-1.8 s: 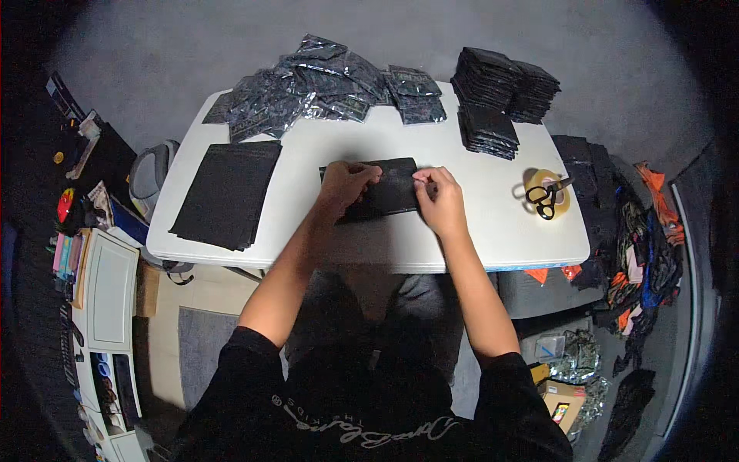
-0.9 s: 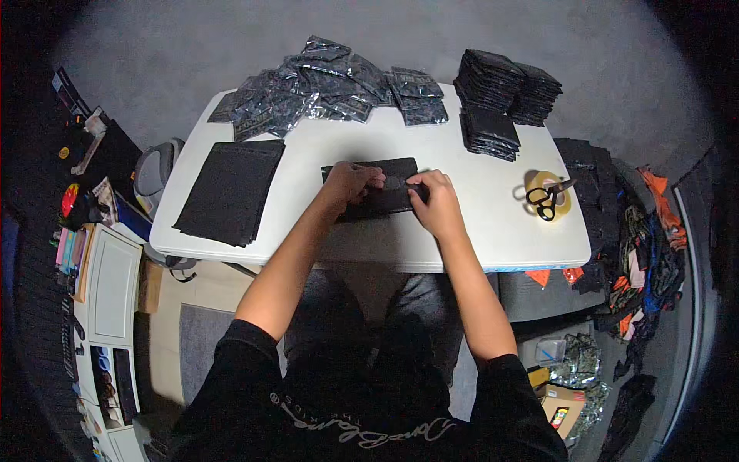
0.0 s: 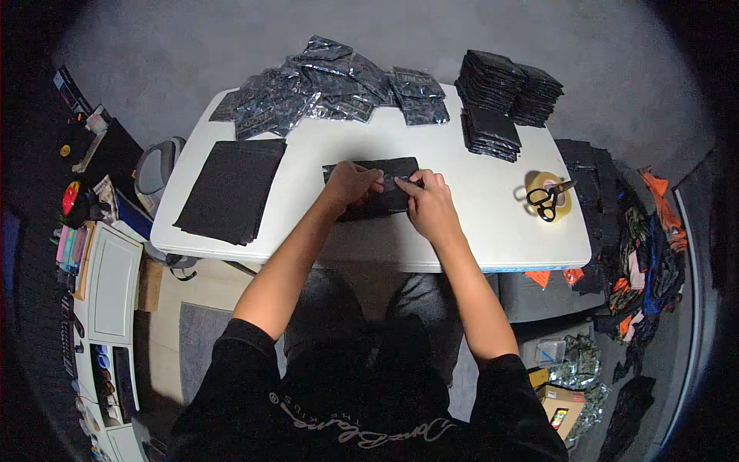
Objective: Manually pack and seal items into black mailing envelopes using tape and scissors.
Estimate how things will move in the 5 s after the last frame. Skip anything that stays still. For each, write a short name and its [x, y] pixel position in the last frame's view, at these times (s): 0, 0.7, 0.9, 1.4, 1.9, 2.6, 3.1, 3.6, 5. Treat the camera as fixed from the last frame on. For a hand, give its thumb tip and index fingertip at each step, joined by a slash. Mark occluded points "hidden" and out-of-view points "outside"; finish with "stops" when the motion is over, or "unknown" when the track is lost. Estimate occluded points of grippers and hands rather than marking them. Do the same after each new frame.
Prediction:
folded black mailing envelope: [373, 192] [373, 192] [373, 192] [373, 192] [373, 192] [371, 191] [385, 215] [394, 226] [343, 202]
left hand: [382, 172]/[377, 183] [378, 164]/[359, 176] [407, 205]/[393, 179] [402, 208]/[375, 179] [406, 205]/[381, 178] [350, 173]/[347, 161] [372, 192]/[361, 167] [400, 224]/[389, 178] [332, 177]/[318, 160]
right hand: [413, 199]/[399, 181] [412, 197]/[398, 181] [412, 198]/[401, 177] [407, 199]/[401, 177] [403, 201]/[398, 177] [415, 195]/[415, 171] [422, 188]/[414, 174] [401, 210]/[397, 181] [366, 214]/[378, 191]

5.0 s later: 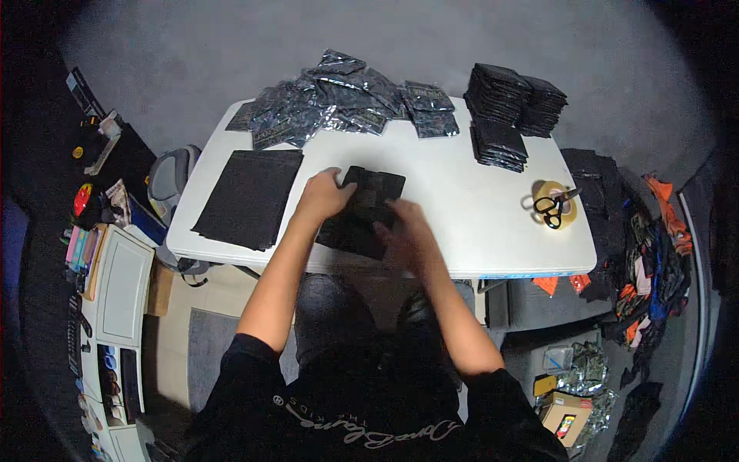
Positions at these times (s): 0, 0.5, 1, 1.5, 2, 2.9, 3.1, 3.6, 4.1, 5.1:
folded black mailing envelope: [361, 211] [385, 218] [386, 223] [384, 224] [387, 215] stops
left hand: [351, 187]/[337, 171] [338, 251]/[359, 228] [350, 256]/[357, 244] [355, 261]/[371, 244] [358, 216]/[354, 220] [361, 218]/[350, 220] [357, 220]/[348, 214] [399, 253]/[391, 222] [395, 260]/[395, 226] [381, 253]/[367, 219]
right hand: [383, 223]/[395, 201] [419, 269]/[411, 241] [418, 267]/[418, 251] [425, 259]/[426, 254] [420, 214]/[424, 220] [413, 215]/[422, 225] [413, 216]/[422, 226] [413, 216]/[422, 226] [397, 244]/[394, 214] [395, 255]/[397, 218]

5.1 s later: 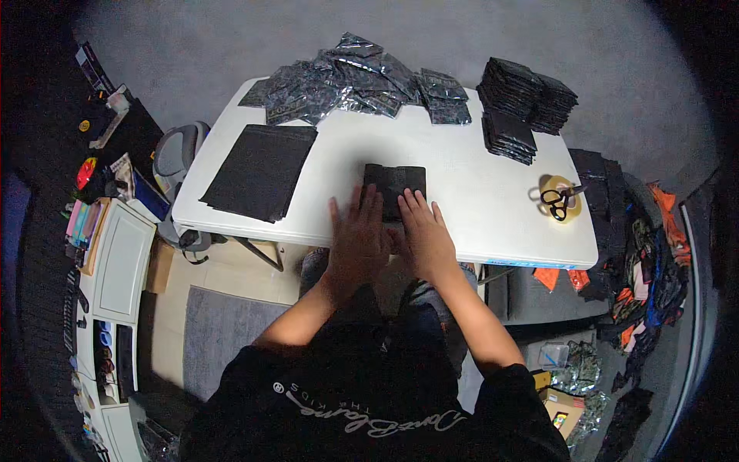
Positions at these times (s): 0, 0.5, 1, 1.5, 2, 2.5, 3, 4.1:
folded black mailing envelope: [395, 192] [395, 192] [395, 192] [395, 192] [396, 193] [398, 167] [337, 134] [337, 134]
left hand: [387, 232]/[375, 196] [382, 236]/[363, 201] [395, 228]/[378, 195] [400, 208]/[384, 173] [376, 189]/[381, 158] [383, 169]/[388, 149] [380, 170]/[381, 148] [386, 222]/[376, 226]
right hand: [400, 235]/[404, 198] [403, 234]/[412, 197] [408, 232]/[412, 198] [398, 210]/[397, 174] [407, 200]/[406, 165] [412, 175]/[407, 143] [420, 176]/[425, 149] [459, 240]/[467, 257]

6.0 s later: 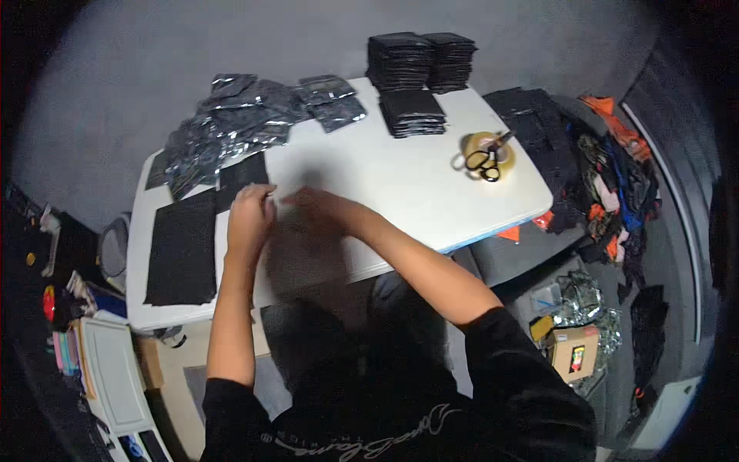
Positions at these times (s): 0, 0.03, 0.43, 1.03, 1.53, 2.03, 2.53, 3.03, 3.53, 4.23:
black-handled scissors: [488, 154] [488, 154] [488, 154] [444, 158] [335, 181] [326, 191] stops
roll of clear yellowish packing tape: [488, 155] [488, 155] [488, 155] [488, 155] [494, 155] [436, 149] [378, 192] [392, 201] [383, 200] [396, 171]
left hand: [267, 197]/[273, 183] [279, 202]/[283, 190] [435, 170]/[432, 173] [443, 168]/[438, 162] [339, 186]/[336, 174] [360, 171]/[359, 158] [341, 165]/[362, 158] [354, 178]/[356, 175] [351, 183]/[349, 182] [330, 163]/[330, 164]
right hand: [299, 220]/[287, 193] [311, 223]/[298, 200] [510, 179]/[502, 186] [442, 198]/[441, 205] [486, 160]/[492, 147] [460, 176]/[452, 161] [405, 226]/[394, 204] [397, 240]/[394, 214] [400, 231]/[393, 207] [387, 190]/[410, 167]

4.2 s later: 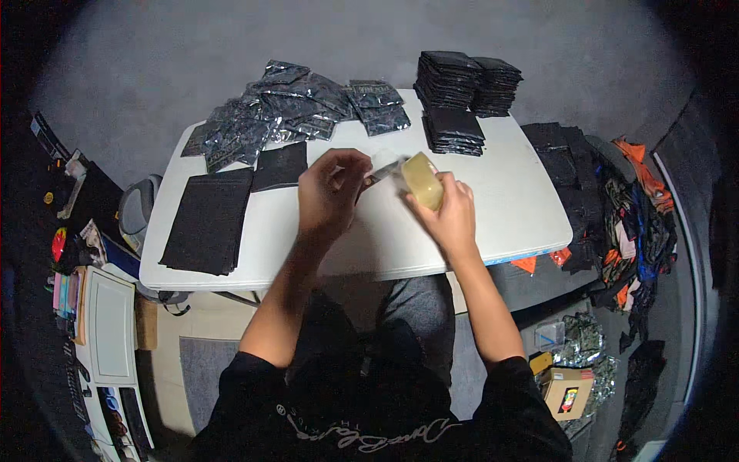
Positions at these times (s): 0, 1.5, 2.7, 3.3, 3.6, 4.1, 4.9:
roll of clear yellowish packing tape: [423, 181] [450, 181] [456, 184] [472, 176] stops
left hand: [363, 164]/[362, 165] [255, 127]/[255, 125] [258, 149]/[239, 135] [247, 165]/[228, 146] [269, 183]/[248, 162] [244, 190]/[250, 179] [268, 191]/[268, 186]
right hand: [410, 199]/[435, 180] [433, 193]/[451, 167] [449, 200]/[452, 180] [458, 174]/[468, 164] [324, 189]/[318, 158] [309, 181]/[308, 177] [333, 240]/[331, 222]

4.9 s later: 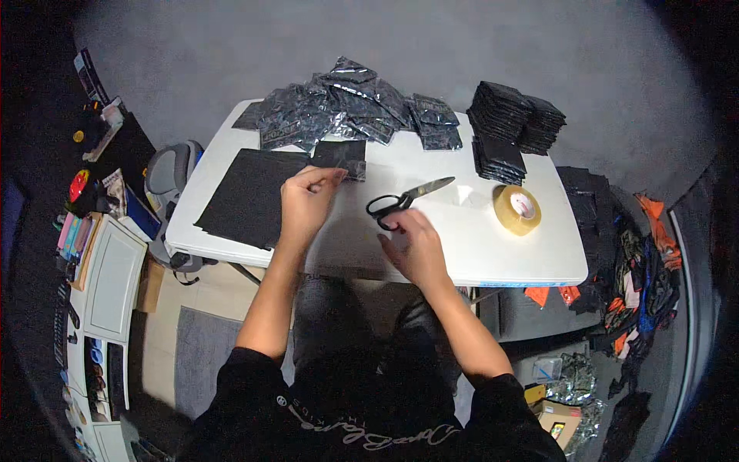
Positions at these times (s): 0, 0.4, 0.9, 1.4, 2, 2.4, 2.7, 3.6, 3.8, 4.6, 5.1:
black-handled scissors: [406, 200] [406, 200] [406, 200] [406, 200] [414, 216] [415, 218] [409, 214] [414, 268] [398, 286] [372, 258] [368, 251]
left hand: [337, 177]/[338, 172] [340, 191]/[346, 185] [361, 189]/[359, 175] [342, 168]/[348, 164] [365, 165]/[366, 162] [363, 146]/[364, 143] [346, 146]/[348, 145] [337, 173]/[343, 174] [332, 187]/[338, 187] [334, 209]/[341, 210] [333, 215]/[340, 213]
right hand: [388, 236]/[393, 219] [370, 188]/[366, 170] [392, 184]/[381, 174] [387, 234]/[391, 216] [425, 248]/[426, 246] [437, 248]/[445, 233] [441, 237]/[440, 219] [425, 311]/[420, 297] [399, 343]/[398, 310] [375, 303]/[358, 286] [370, 297]/[350, 275]

